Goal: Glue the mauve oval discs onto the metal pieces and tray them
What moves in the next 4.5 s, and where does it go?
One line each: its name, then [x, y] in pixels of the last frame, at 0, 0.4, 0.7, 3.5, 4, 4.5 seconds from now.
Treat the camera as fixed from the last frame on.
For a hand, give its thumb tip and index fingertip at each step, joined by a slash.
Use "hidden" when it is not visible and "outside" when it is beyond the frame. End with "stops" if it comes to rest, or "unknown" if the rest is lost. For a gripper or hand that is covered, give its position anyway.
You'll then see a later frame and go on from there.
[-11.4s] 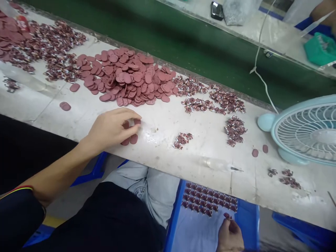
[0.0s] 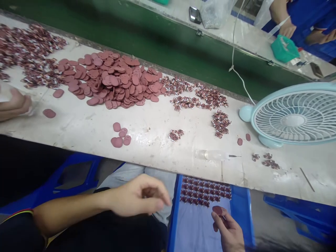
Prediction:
mauve oval disc: [217, 210] [175, 211] [170, 203] [176, 182] [207, 204] [221, 214]
small metal piece: hidden [183, 211] [180, 203] [180, 184] [208, 205] [220, 213]
left hand: [165, 214]/[167, 214] [173, 211]/[175, 210] [168, 200]/[174, 202] [169, 198]/[173, 180] [125, 140]/[129, 139] [134, 141]/[134, 140]
right hand: [211, 215]/[212, 214] [176, 219]/[175, 215] [171, 207]/[175, 208] unknown

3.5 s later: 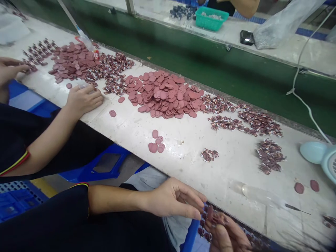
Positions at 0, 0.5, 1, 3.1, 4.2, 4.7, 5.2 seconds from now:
mauve oval disc: [209, 213] outside outside hidden hidden hidden hidden
mauve oval disc: [161, 148] hidden hidden [194, 192] [192, 190] [190, 185] [183, 173]
small metal piece: [214, 218] outside outside hidden hidden hidden hidden
left hand: [201, 230]/[205, 208] [162, 149]/[165, 148] [170, 153]/[170, 151] [189, 190]/[198, 187] [189, 188]/[198, 185] [185, 183]/[194, 180] [179, 170]/[187, 170]

